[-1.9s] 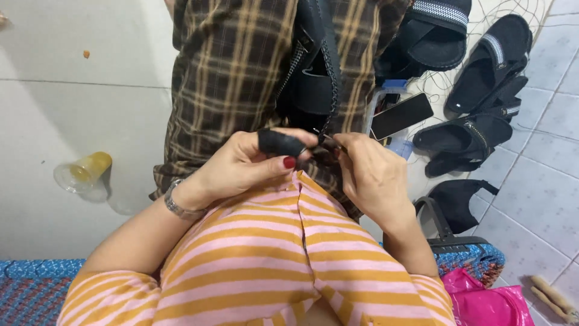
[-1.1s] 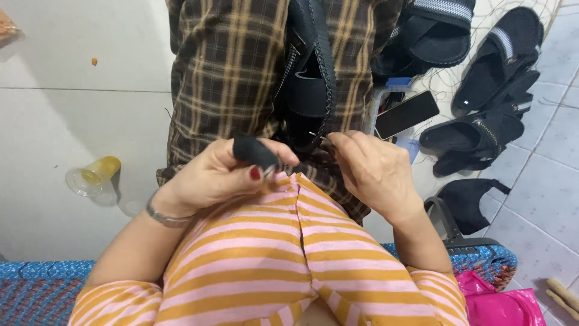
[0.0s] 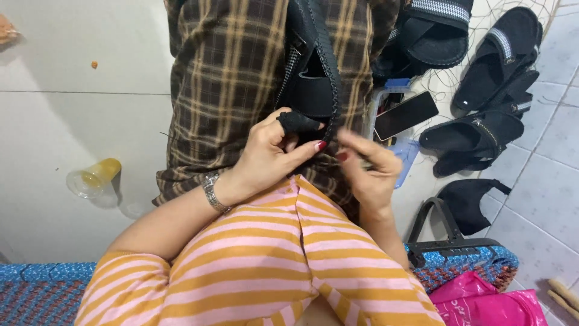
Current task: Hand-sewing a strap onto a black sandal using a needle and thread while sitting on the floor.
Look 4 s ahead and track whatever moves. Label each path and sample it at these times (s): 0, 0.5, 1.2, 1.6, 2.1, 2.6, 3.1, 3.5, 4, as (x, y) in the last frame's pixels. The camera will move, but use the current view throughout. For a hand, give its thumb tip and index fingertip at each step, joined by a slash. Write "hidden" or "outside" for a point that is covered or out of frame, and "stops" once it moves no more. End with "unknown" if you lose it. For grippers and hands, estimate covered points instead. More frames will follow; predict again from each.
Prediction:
black sandal with stitched sole: (312, 74) (309, 74) (284, 73) (281, 95) (280, 97) (279, 98) (280, 99) (272, 98) (276, 96)
wooden-handled sewing awl: hidden hidden (383, 131) (295, 156) (293, 156) (281, 153) (282, 157) (278, 150) (289, 148)
left hand: (320, 143)/(321, 125) (326, 154)/(293, 116) (282, 154)/(270, 150) (271, 172)/(261, 168) (275, 162)/(258, 164) (272, 166)/(253, 166) (267, 170)/(245, 168) (268, 165)/(253, 165) (243, 173)/(249, 164)
right hand: (345, 150)/(355, 129) (448, 134)/(469, 123) (378, 141)/(377, 124) (301, 167)/(280, 148) (296, 169)/(273, 150) (284, 157)/(272, 139) (286, 166)/(272, 141) (275, 153)/(247, 139) (288, 151)/(282, 119)

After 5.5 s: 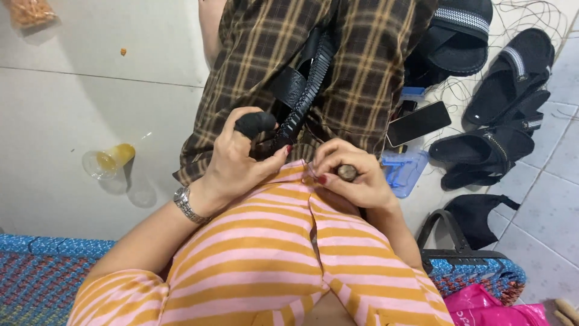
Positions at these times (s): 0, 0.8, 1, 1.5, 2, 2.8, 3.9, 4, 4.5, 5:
black sandal with stitched sole: (302, 86) (302, 89) (302, 90) (305, 89) (315, 89) (304, 84) stops
wooden-handled sewing awl: (345, 171) (350, 173) (352, 174) (541, 228) (346, 173) (324, 147) (302, 142) (300, 142) (305, 144) (320, 152)
black sewing thread: (306, 163) (309, 163) hidden hidden hidden hidden hidden hidden (277, 135) (290, 144)
left hand: (287, 146)/(274, 124) (289, 147)/(274, 137) (297, 155)/(281, 142) (288, 153)/(278, 128) (292, 163)/(302, 129) (298, 171)/(271, 125) (284, 159)/(264, 158) (275, 166)/(258, 154) (270, 148)/(274, 136) (280, 143)/(267, 129)
right hand: (318, 179)/(316, 177) (324, 171)/(323, 171) (329, 188)/(344, 154) (573, 231)/(575, 257) (322, 190)/(323, 185) (322, 156)/(302, 136) (292, 143)/(279, 121) (296, 149)/(290, 120) (305, 150)/(303, 134) (348, 178)/(335, 156)

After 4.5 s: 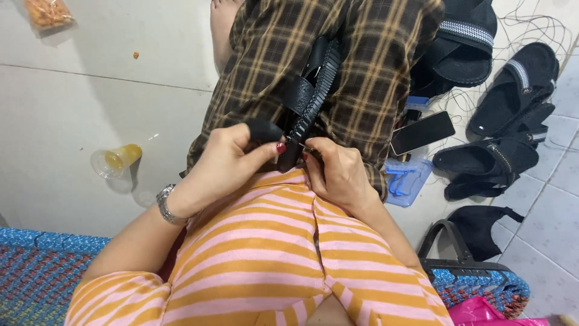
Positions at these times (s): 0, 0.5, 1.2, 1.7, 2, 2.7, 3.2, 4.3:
black sandal with stitched sole: (309, 94) (309, 93) (309, 89) (308, 91) (308, 92) (315, 93) (315, 93) (323, 95)
wooden-handled sewing awl: (311, 150) (326, 158) (347, 170) (343, 174) (340, 174) (364, 165) (355, 165) (375, 161)
black sewing thread: (284, 140) (296, 150) (312, 163) (313, 165) (318, 164) (324, 159) (325, 157) (339, 153)
left hand: (277, 153)/(281, 141) (286, 148)/(274, 134) (289, 148)/(281, 123) (292, 150)/(286, 122) (293, 150)/(285, 121) (312, 162)/(316, 154) (309, 165)/(312, 154) (306, 148)/(301, 102)
right hand: (310, 156)/(309, 141) (353, 186)/(340, 163) (317, 175)/(324, 164) (319, 169)/(322, 167) (320, 164)/(320, 164) (331, 169)/(334, 163) (323, 163)/(326, 159) (351, 163)/(352, 164)

